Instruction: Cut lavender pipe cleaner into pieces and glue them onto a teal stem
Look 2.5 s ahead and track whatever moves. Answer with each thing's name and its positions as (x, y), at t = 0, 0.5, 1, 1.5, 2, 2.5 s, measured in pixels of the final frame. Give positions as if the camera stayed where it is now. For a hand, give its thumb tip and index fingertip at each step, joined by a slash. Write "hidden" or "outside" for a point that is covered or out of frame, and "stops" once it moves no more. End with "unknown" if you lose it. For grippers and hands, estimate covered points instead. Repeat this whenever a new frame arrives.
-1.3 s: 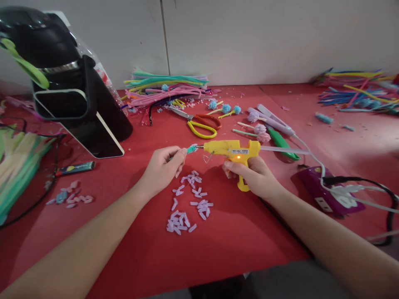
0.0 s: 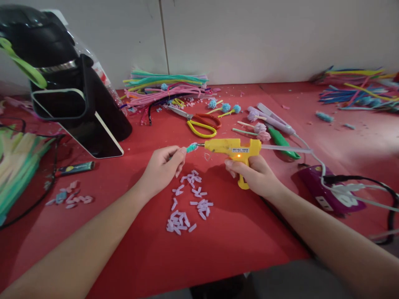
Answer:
yellow hot glue gun: (238, 150) (243, 143) stops
small lavender pipe cleaner piece: hidden hidden hidden hidden (204, 179) (203, 168)
right hand: (224, 162)/(233, 173) (230, 153)/(243, 158) (232, 187)/(249, 193) (198, 184)/(201, 188) (208, 183)/(211, 181) (203, 165)/(206, 166)

